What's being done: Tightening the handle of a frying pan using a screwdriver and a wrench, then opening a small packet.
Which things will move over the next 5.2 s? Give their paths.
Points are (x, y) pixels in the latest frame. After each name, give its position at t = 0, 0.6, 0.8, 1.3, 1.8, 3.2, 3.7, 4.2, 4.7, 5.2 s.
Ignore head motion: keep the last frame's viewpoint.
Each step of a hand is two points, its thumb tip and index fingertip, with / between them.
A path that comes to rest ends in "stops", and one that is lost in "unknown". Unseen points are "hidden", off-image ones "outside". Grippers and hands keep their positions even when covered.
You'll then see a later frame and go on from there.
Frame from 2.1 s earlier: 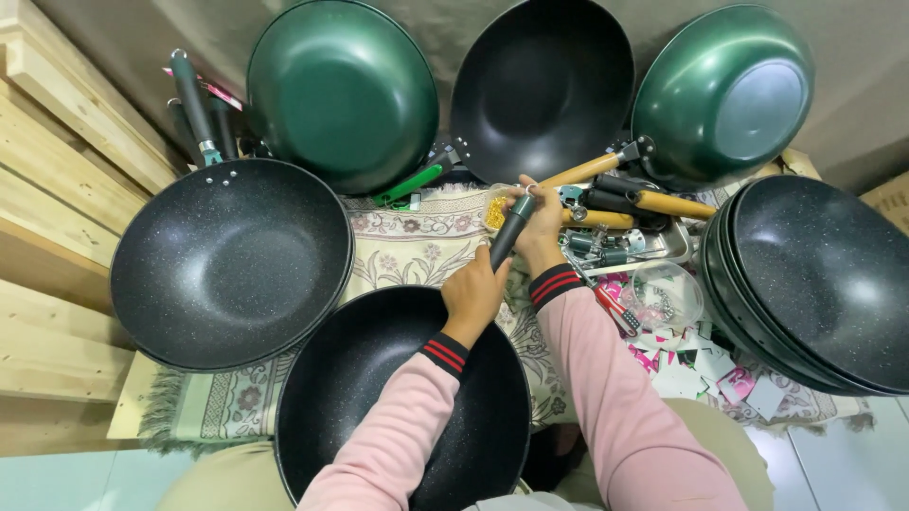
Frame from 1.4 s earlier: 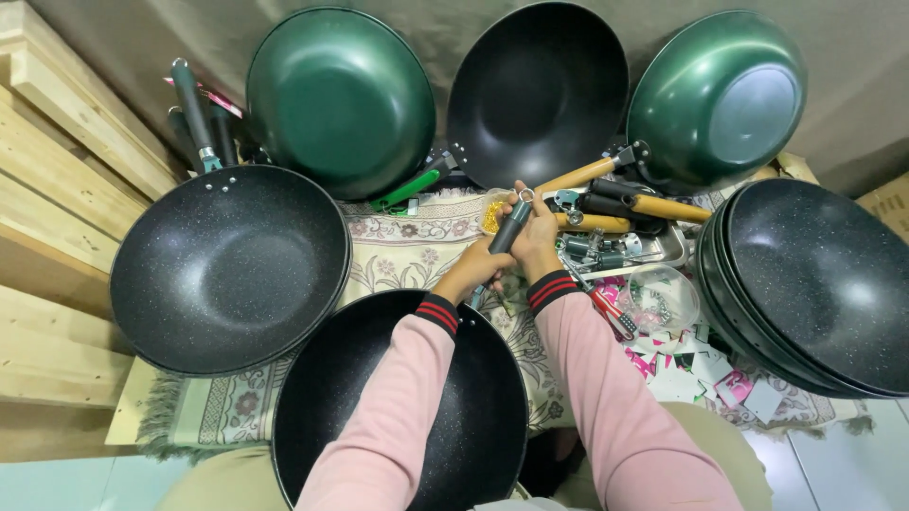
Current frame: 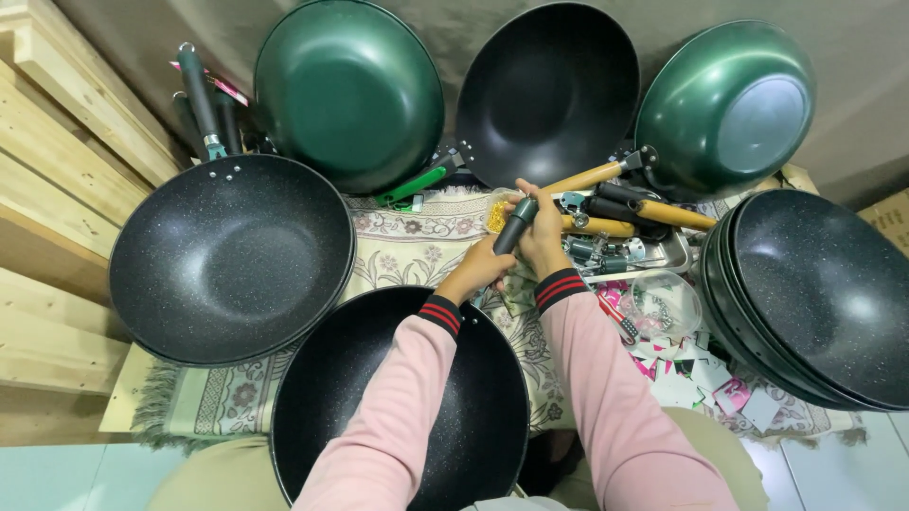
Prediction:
right hand: (531, 186)/(519, 181) (542, 183)/(525, 196) (528, 185)/(536, 205) (542, 183)/(516, 186) (529, 179)/(532, 196) (537, 175)/(536, 191) (545, 179)/(523, 191) (552, 182)/(534, 199) (539, 188)/(521, 193) (544, 187)/(521, 189)

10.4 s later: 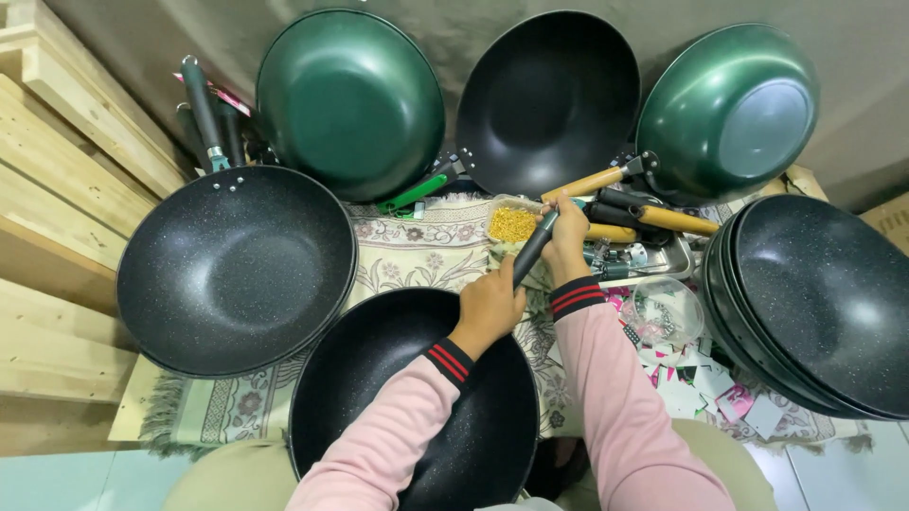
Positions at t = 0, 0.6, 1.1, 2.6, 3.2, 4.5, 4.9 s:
small pink and white packet: hidden hidden hidden hidden hidden (542, 307) (511, 310)
left hand: (521, 294)/(508, 261) (502, 238)/(494, 233) (499, 255)/(494, 238) (564, 282)/(563, 281) (591, 302)/(585, 298) (535, 315)/(533, 282) (507, 320)/(505, 281)
right hand: (562, 189)/(553, 202) (514, 227)/(514, 226) (507, 224)/(508, 229) (561, 296)/(554, 259) (586, 270)/(586, 262) (563, 279)/(560, 272) (518, 293)/(516, 280)

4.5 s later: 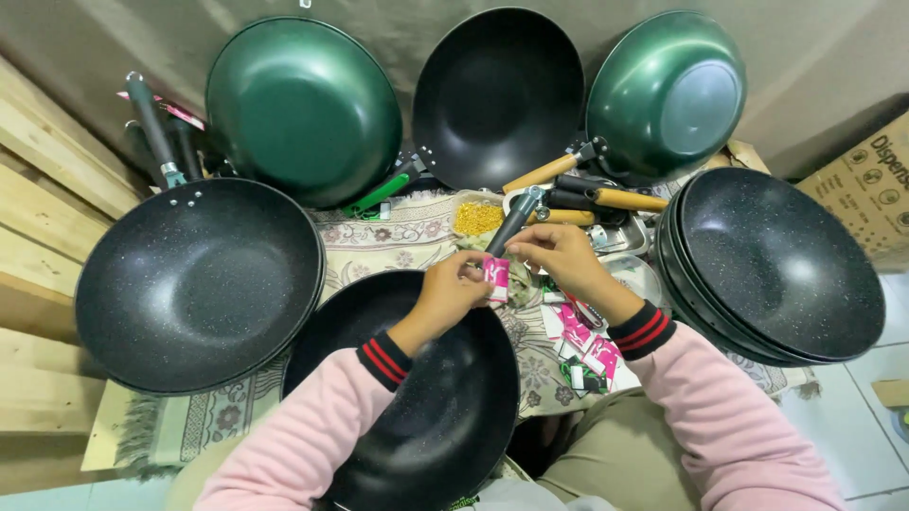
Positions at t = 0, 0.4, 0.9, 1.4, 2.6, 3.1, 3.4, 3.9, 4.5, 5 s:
small pink and white packet: (496, 280) (463, 282) (465, 277) (465, 278) (468, 279) (466, 281) (468, 285) (458, 291) stops
left hand: (490, 288)/(486, 257) (460, 292)/(456, 257) (461, 288)/(457, 251) (462, 288)/(460, 252) (464, 290)/(462, 254) (464, 289)/(462, 250) (469, 294)/(468, 254) (451, 272)/(466, 259) (464, 271)/(466, 270) (465, 269)/(468, 269)
right hand: (510, 250)/(508, 243) (466, 264)/(464, 252) (471, 253)/(469, 244) (470, 253)/(468, 244) (471, 255)/(466, 245) (471, 258)/(468, 251) (472, 264)/(469, 256) (468, 269)/(468, 262) (464, 266)/(464, 261) (463, 264)/(460, 260)

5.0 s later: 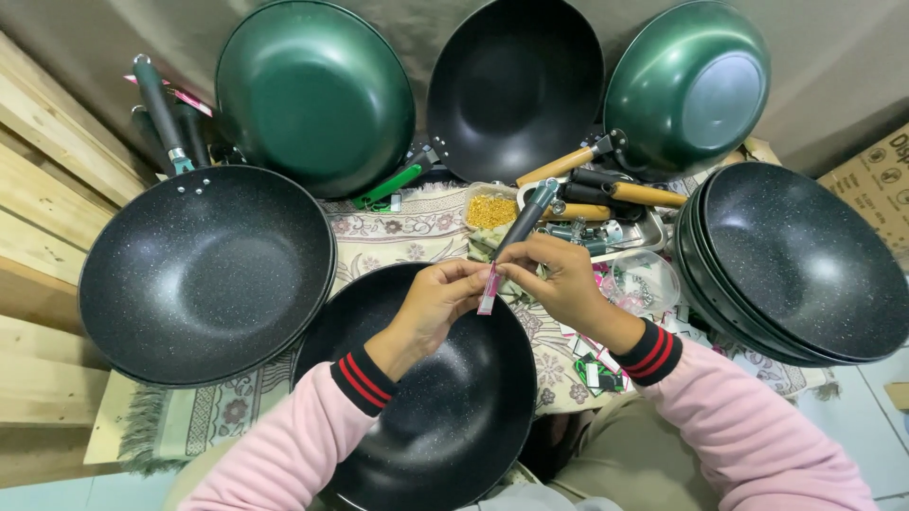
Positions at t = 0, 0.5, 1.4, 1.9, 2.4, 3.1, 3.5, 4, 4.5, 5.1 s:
small pink and white packet: (490, 290) (487, 282) (485, 268) (490, 266) hidden hidden hidden hidden hidden hidden
left hand: (496, 268)/(497, 268) (480, 273)/(479, 271) (471, 268)/(466, 268) (473, 259)/(472, 258) (534, 223)/(528, 223) (537, 196)/(527, 187) (549, 186)/(546, 185) (555, 190)/(549, 184) (558, 193)/(549, 186) (560, 205)/(559, 193)
right hand: (495, 264)/(493, 259) (497, 263)/(491, 257) (499, 266)/(498, 254) (507, 253)/(500, 238) (532, 227)/(533, 216) (554, 198)/(557, 195) (558, 195)/(561, 190) (558, 196)/(556, 193) (561, 198)/(556, 195) (562, 200)/(557, 201)

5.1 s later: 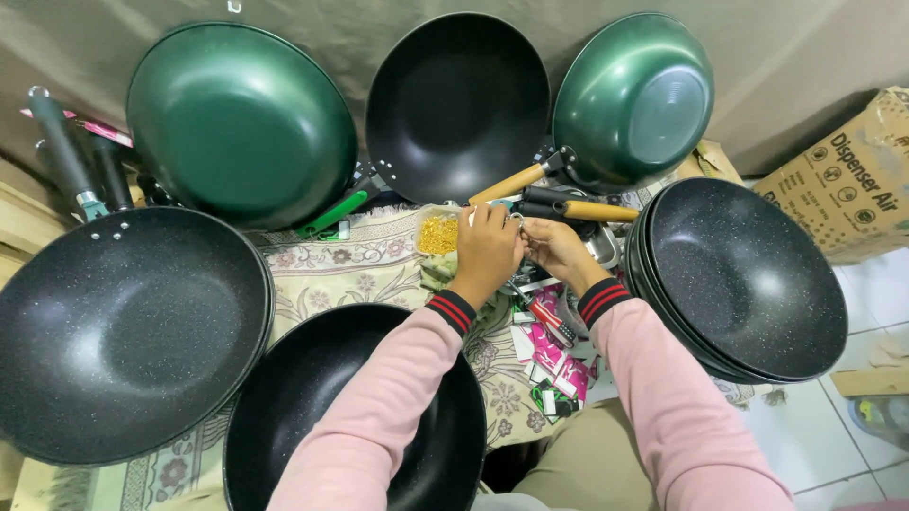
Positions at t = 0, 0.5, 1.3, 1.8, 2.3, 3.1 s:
left hand: (516, 238)/(515, 226) (520, 228)/(513, 228) (527, 220)/(520, 223) (514, 217)/(512, 216) (521, 225)/(520, 209) (515, 226)/(515, 213)

